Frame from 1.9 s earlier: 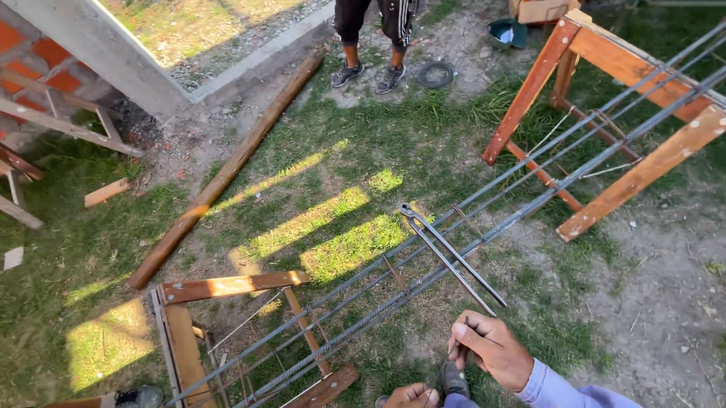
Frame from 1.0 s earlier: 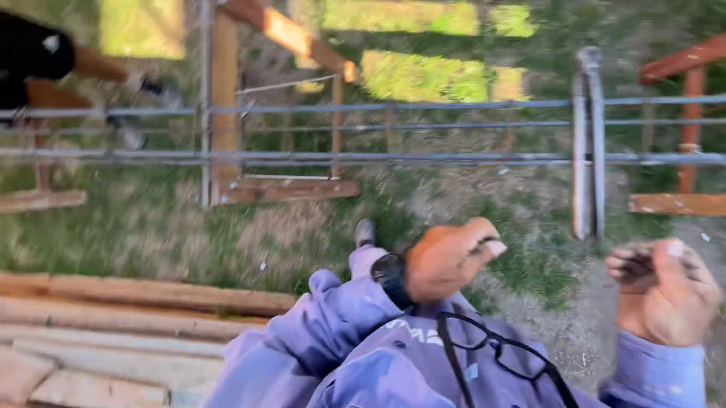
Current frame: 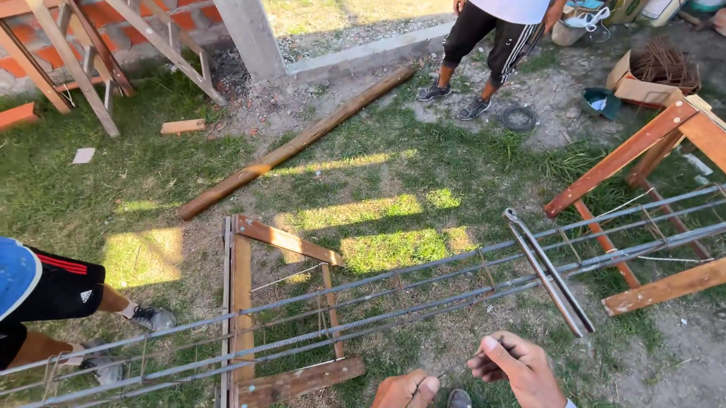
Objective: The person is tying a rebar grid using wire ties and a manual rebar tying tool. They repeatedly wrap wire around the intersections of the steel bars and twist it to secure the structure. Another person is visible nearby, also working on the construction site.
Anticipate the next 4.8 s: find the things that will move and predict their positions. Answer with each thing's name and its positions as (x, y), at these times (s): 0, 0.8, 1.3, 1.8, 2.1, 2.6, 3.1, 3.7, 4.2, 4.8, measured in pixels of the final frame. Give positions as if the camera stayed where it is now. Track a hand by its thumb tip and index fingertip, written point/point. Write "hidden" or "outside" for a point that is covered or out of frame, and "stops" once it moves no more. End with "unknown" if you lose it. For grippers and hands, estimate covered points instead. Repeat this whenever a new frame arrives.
thin tie wire: (449, 369) (366, 389) (270, 319) (284, 332) (306, 323) (307, 321) hidden hidden hidden (313, 323)
left hand: (436, 378)/(421, 397) (346, 390)/(348, 402) (268, 357)/(280, 356) (282, 358)/(290, 355) (314, 336)/(311, 336) (319, 334)/(321, 335) (317, 333)/(321, 339) (320, 332)/(320, 340) (309, 320)/(301, 332) (305, 343)/(318, 337)
right hand: (487, 340)/(481, 353) (393, 370)/(395, 374) (409, 291)/(408, 285) (318, 297)/(331, 289) (315, 295)/(339, 301) (312, 299)/(346, 301) (315, 315)/(344, 306) (317, 311)/(330, 288) (311, 295)/(309, 292) (314, 277)/(316, 292)

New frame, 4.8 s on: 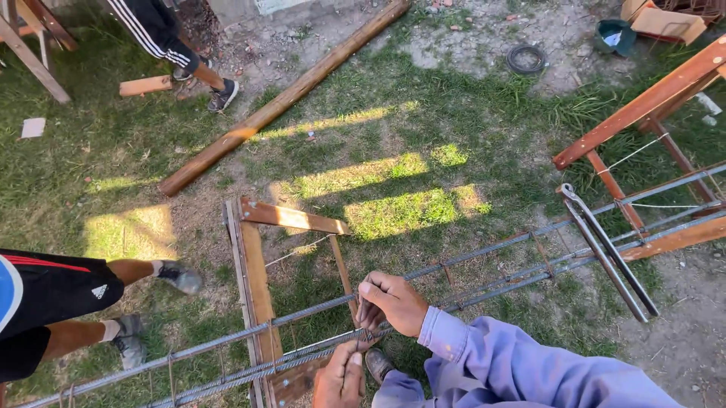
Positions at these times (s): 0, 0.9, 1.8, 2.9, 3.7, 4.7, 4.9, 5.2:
thin tie wire: (365, 334) (353, 323) (365, 318) (370, 326) hidden (360, 308) stops
left hand: (357, 355)/(369, 345) (344, 348)/(346, 342) (360, 307)/(364, 310) (360, 306)/(365, 312) (363, 305)/(367, 314) (350, 333)/(360, 329) (359, 342)/(368, 334) (354, 330)/(359, 326)
right hand: (362, 285)/(365, 302) (359, 284)/(365, 291) (364, 278)/(356, 280) (368, 308)/(369, 299) (374, 300)/(375, 300) (354, 294)/(358, 287) (361, 302)/(358, 290) (361, 297)/(357, 283)

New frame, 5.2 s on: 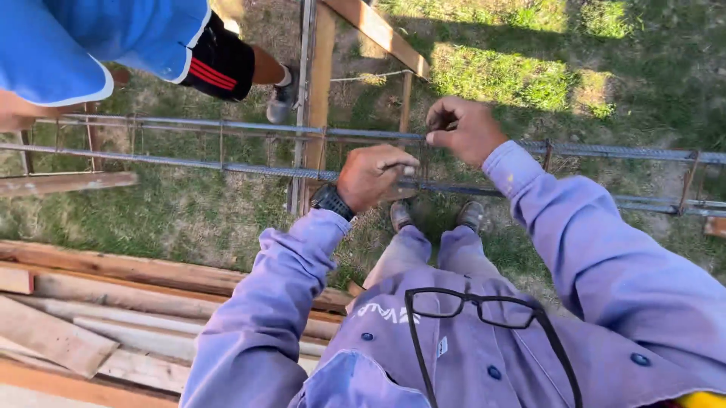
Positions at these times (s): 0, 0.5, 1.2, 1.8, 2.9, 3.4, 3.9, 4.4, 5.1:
steel tying pincers: outside outside outside outside outside outside (557, 192) (400, 133) (417, 110)
thin tie wire: (421, 153) (424, 123) (420, 112) (416, 103) (423, 140) (419, 130) (414, 119) (409, 107) (384, 115)
left hand: (410, 167)/(417, 165) (427, 120)/(429, 121) (453, 123)/(458, 130) (412, 93)/(415, 88) (435, 125)/(436, 140) (436, 130)/(440, 133) (427, 113)/(444, 110) (409, 108)/(429, 96) (409, 118)/(395, 140)
right hand: (429, 138)/(431, 121) (434, 135)/(432, 128) (432, 138)/(434, 134) (439, 143)/(451, 135) unknown

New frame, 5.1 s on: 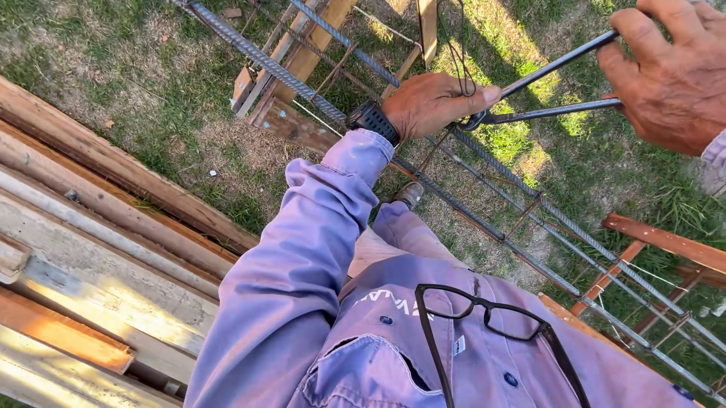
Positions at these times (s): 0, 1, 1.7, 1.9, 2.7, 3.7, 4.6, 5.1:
steel tying pincers: (544, 94) (569, 96) (614, 96) (671, 48) outside outside hidden hidden
thin tie wire: (463, 74) (475, 62) hidden hidden hidden hidden hidden hidden
left hand: (493, 95)/(448, 107) (514, 87)/(504, 71) (583, 136)/(589, 127) (594, 129)/(585, 119) (635, 81)/(597, 68) (655, 92)/(621, 77) unknown
right hand: (602, 90)/(607, 37) (671, 104)/(664, 88) (616, 173)/(659, 185) unknown

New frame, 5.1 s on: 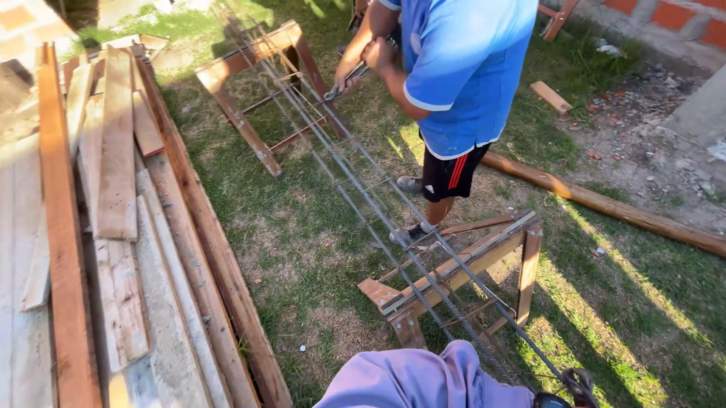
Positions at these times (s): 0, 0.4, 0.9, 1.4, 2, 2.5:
thin tie wire: hidden hidden hidden (334, 370) (310, 344) (331, 385)

